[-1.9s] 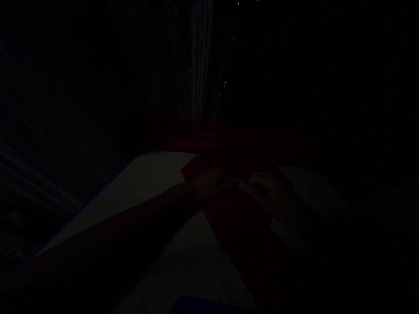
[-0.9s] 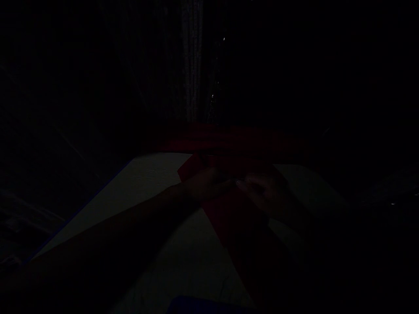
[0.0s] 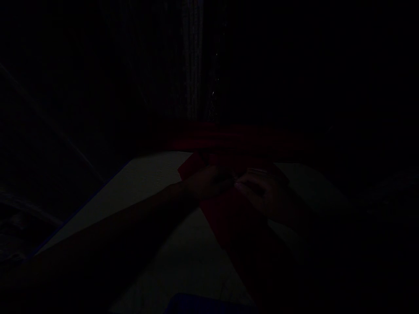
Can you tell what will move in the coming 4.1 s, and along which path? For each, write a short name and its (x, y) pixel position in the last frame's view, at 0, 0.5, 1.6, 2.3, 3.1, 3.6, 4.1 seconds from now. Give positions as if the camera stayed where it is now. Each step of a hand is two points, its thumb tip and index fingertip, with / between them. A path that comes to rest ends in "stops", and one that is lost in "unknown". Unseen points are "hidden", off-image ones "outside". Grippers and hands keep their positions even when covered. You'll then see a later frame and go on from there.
red cloth: (233, 192) (234, 189) (239, 171) stops
left hand: (234, 183)/(237, 185) (236, 185)/(234, 191) (226, 154)/(226, 149) (233, 183)/(233, 155) stops
right hand: (236, 184)/(237, 188) (229, 195)/(236, 196) unknown

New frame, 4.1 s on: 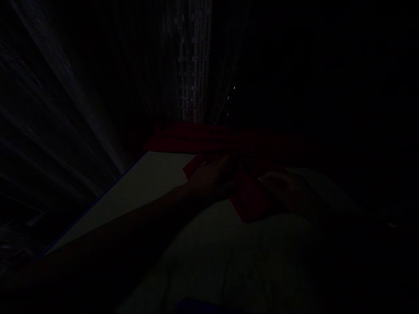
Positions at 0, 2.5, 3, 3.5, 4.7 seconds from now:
red cloth: (244, 176) (250, 165) (250, 165) (244, 165) (248, 157)
left hand: (239, 184)/(239, 160) (237, 168)/(233, 161) (233, 190)/(226, 177) (234, 152)/(234, 157) (224, 157)/(217, 140)

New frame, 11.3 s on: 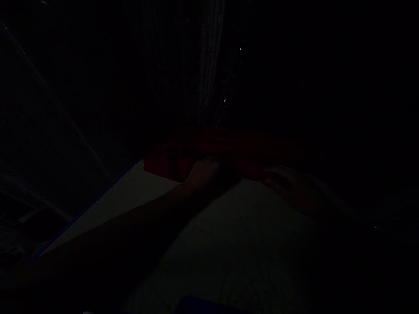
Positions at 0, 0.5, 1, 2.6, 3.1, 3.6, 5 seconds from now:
red cloth: (232, 162) (235, 165) (235, 166) (237, 164) (236, 166) (238, 169) (235, 166)
left hand: (230, 177)/(230, 168) (246, 179)/(241, 165) (240, 170)/(233, 174) (264, 175)/(263, 181) (258, 170)/(256, 175) (245, 155)/(248, 161) (255, 175)/(255, 181)
right hand: (266, 178)/(261, 171) (267, 179)/(261, 174) (269, 177)/(275, 172) unknown

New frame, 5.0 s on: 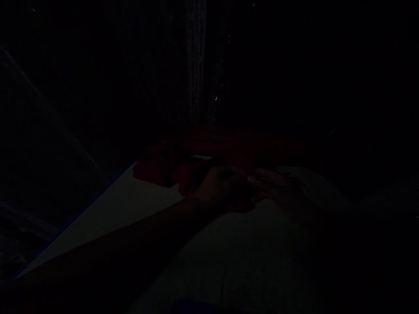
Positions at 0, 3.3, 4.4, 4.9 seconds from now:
left hand: (248, 174)/(249, 179) (244, 176)/(243, 173) (235, 161)/(230, 160) (232, 158)/(230, 151)
right hand: (248, 176)/(248, 178) (256, 169)/(257, 160) unknown

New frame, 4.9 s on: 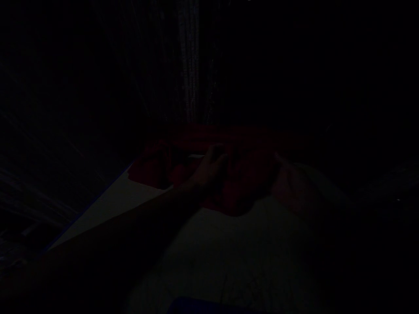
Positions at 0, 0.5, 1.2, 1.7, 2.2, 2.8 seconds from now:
left hand: (229, 155)/(227, 148) (254, 185)/(246, 186) (249, 188)/(247, 186) (247, 179)/(247, 179) (249, 178)/(242, 180) (240, 164)/(237, 167)

